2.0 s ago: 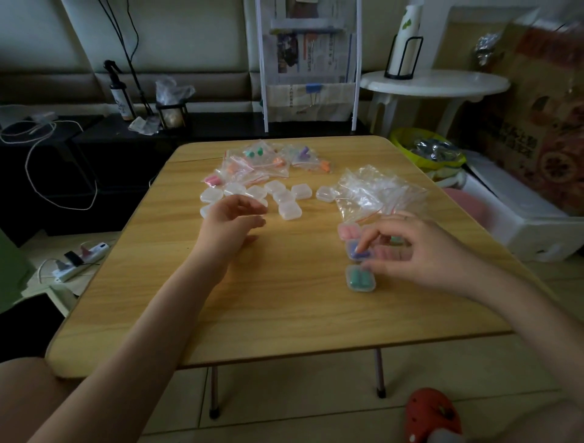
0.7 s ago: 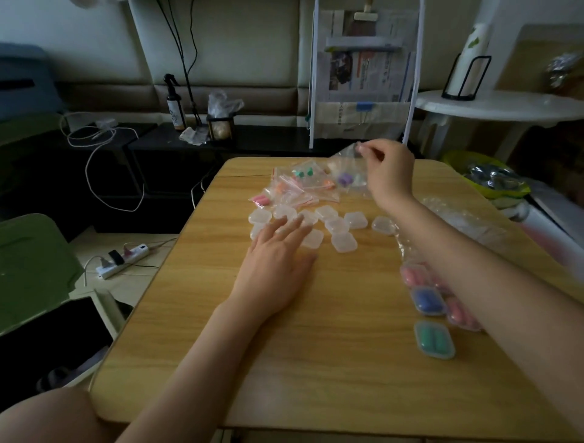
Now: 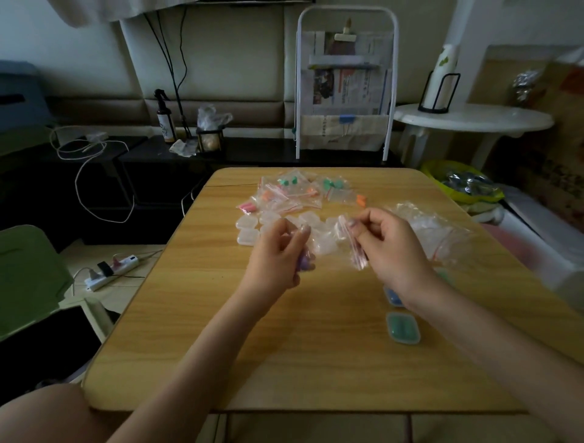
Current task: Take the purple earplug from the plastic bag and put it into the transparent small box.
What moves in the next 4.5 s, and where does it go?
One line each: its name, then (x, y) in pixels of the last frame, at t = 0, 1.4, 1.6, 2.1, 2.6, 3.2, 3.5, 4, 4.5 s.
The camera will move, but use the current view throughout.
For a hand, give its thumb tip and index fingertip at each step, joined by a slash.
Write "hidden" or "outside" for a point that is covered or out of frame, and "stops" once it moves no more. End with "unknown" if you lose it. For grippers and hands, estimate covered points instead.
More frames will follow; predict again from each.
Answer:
purple earplug pair: (305, 263) hidden hidden hidden hidden (307, 232) (308, 239) (320, 245) (324, 245)
clear zip bag for purple earplugs: (330, 244) (336, 245) (336, 241) (333, 242) (324, 243) (326, 233) (329, 235) (336, 240) (339, 245)
left hand: (306, 228)/(305, 241) (333, 236)/(334, 243) (334, 232)/(332, 253) (330, 238)/(322, 263) (313, 228)/(308, 249) (288, 219)/(290, 217) (302, 236)/(294, 230) (310, 240)/(294, 227) (315, 240)/(308, 233)
right hand: (348, 219)/(343, 229) (341, 223)/(345, 226) (336, 228)/(338, 229) (331, 235)/(340, 240) (327, 240)/(317, 241) (327, 244)/(316, 205) (323, 244)/(309, 216) (335, 242)/(317, 231) (325, 250)/(319, 223)

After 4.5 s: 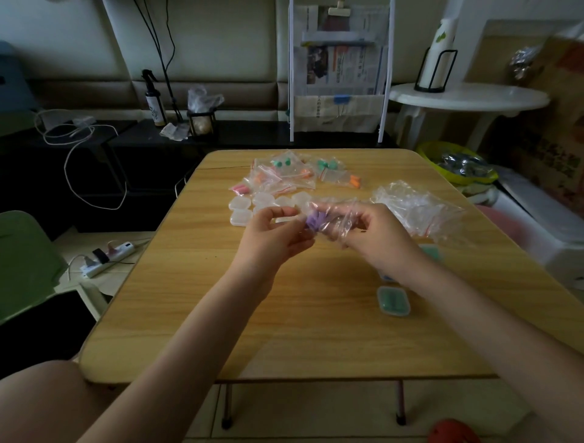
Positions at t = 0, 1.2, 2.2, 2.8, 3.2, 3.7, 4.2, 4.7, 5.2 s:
purple earplug pair: (316, 220) (318, 222) (371, 182) (419, 194) (384, 209) (365, 217) (364, 222) (362, 228) (358, 230)
clear zip bag for purple earplugs: (330, 220) (306, 212) (378, 215) (400, 198) (400, 198) hidden hidden hidden hidden
left hand: (307, 218)/(300, 211) (275, 212)/(264, 212) (315, 214)/(298, 200) (383, 304)/(393, 276) (362, 258)/(366, 230) (319, 237)/(317, 213) (319, 234)/(312, 210) (334, 242)/(325, 211) (331, 242)/(323, 203)
right hand: (317, 227)/(311, 200) (314, 230)/(311, 218) (367, 191)/(363, 176) (414, 197)/(419, 195) (383, 216)/(379, 208) (359, 203)/(349, 212) (357, 219)/(333, 214) (323, 223)/(329, 227) (320, 222)/(333, 230)

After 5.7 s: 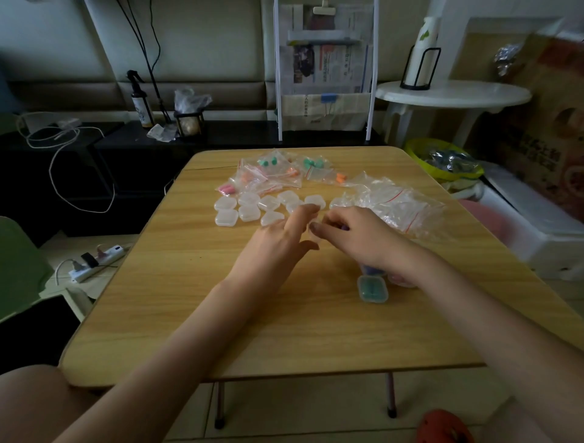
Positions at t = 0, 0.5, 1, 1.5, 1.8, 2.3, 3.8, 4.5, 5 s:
purple earplug pair: (342, 221) (345, 216) (352, 211) (359, 207) (344, 210) (318, 216) (320, 211) (306, 229) (305, 231)
small transparent box for purple earplugs: (310, 227) (305, 218) (310, 216) (330, 234) (323, 230) (315, 227) (304, 228) (307, 226) (307, 230)
left hand: (314, 248)/(315, 207) (307, 217)/(315, 209) (301, 216)/(307, 204) (327, 240)/(328, 197) (319, 233)/(327, 201) (312, 227)/(313, 196) (301, 227)/(304, 206) (307, 231)/(312, 206) (296, 216)/(300, 214)
right hand: (306, 222)/(319, 238) (310, 210)/(316, 216) (314, 208)/(306, 207) (331, 197)/(321, 204) (346, 197)/(326, 196) (320, 209)/(317, 208) (309, 219)/(320, 203) (322, 195)/(313, 183) (306, 228)/(304, 209)

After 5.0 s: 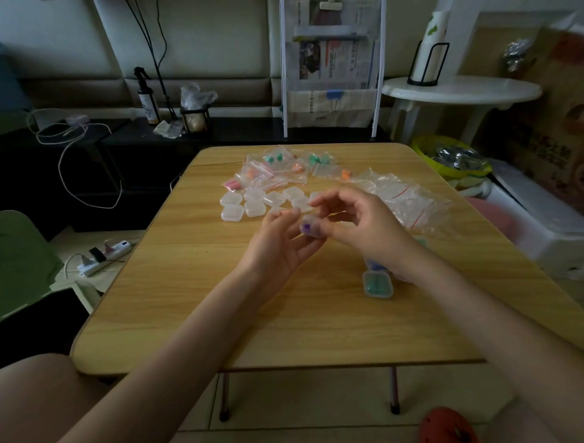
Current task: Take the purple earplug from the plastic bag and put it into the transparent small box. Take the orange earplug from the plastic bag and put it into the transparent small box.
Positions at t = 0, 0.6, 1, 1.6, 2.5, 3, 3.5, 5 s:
purple earplug pair: (310, 227) (314, 221) (319, 219) (385, 225) (409, 292) stops
small transparent box for purple earplugs: (312, 226) (315, 219) (319, 218) (385, 224) (409, 292) stops
clear zip bag for orange earplugs: (329, 172) (329, 172) (329, 172) (329, 172) (329, 172) hidden hidden (312, 214)
small transparent box for orange earplugs: (276, 214) (276, 214) (276, 214) (276, 214) (276, 214) (279, 219) (291, 229) (298, 250)
left hand: (301, 211)/(306, 209) (310, 222)/(314, 204) (314, 219)/(315, 209) (363, 290)/(380, 263) (360, 281)/(374, 248) (274, 223)/(284, 202) (308, 241)/(302, 225) (312, 208)/(308, 220)
right hand: (312, 224)/(309, 204) (312, 226)/(306, 201) (319, 219)/(313, 213) (376, 242)/(386, 218) (393, 281)/(393, 266) (311, 181)/(304, 176) (316, 159)/(318, 164) (309, 222)/(307, 215)

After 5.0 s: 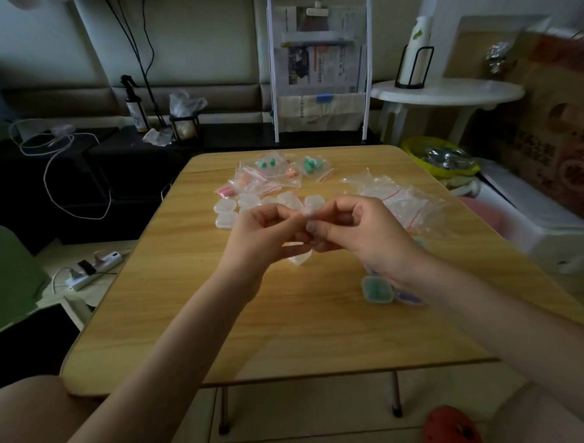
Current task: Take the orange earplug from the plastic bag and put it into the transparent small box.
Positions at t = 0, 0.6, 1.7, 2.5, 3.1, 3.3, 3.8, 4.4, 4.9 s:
orange earplug pair: hidden hidden (295, 202) (316, 208) (302, 225) (301, 228) (313, 219) (323, 211) (326, 217)
clear zip bag for orange earplugs: (308, 219) (315, 220) (320, 208) (329, 217) (319, 220) (320, 226) (313, 215) (289, 211) (296, 212)
left hand: (309, 213)/(306, 225) (314, 216)/(314, 239) (277, 205)/(288, 210) (302, 214)/(302, 217) (288, 226)/(287, 222) (295, 223)/(277, 217) (277, 218)/(268, 211) (251, 213)/(245, 207) (257, 206)/(254, 203)
right hand: (306, 228)/(304, 220) (314, 219)/(324, 235) (318, 231)/(304, 196) (308, 220)/(307, 212) (301, 234)/(301, 220) (296, 241)/(296, 220) (309, 223)/(310, 223) (320, 216)/(319, 209) (327, 221)/(325, 215)

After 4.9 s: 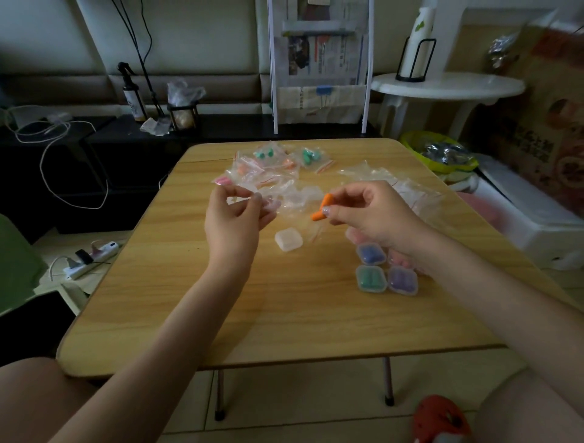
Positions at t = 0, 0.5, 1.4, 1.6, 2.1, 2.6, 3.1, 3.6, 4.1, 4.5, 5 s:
orange earplug pair: (322, 207) (397, 178) (312, 215) (310, 214) (317, 213) (330, 217) (343, 225) (346, 221) (348, 216) (338, 215) (327, 213)
clear zip bag for orange earplugs: (292, 201) (369, 181) stops
small transparent box for orange earplugs: (288, 239) (288, 239) hidden hidden hidden (289, 239) (306, 237) (313, 231) (302, 216) (333, 237) (307, 223)
left hand: (254, 194)/(250, 191) (299, 247)/(301, 223) (318, 226)/(317, 201) (322, 231)/(312, 205) (310, 213)/(304, 220) (299, 253)/(288, 219) (310, 244)/(314, 203) (319, 245)/(312, 219) (298, 209)/(311, 218) (321, 237)/(342, 238) (301, 219)/(290, 219)
right hand: (324, 211)/(321, 205) (393, 174)/(398, 183) (315, 225)/(307, 217) (315, 219)/(307, 216) (321, 217)/(312, 197) (334, 216)/(323, 214) (299, 220)/(312, 232) (311, 215)/(316, 237) (308, 218)/(302, 203) (329, 194)/(320, 213) (328, 208)/(325, 203)

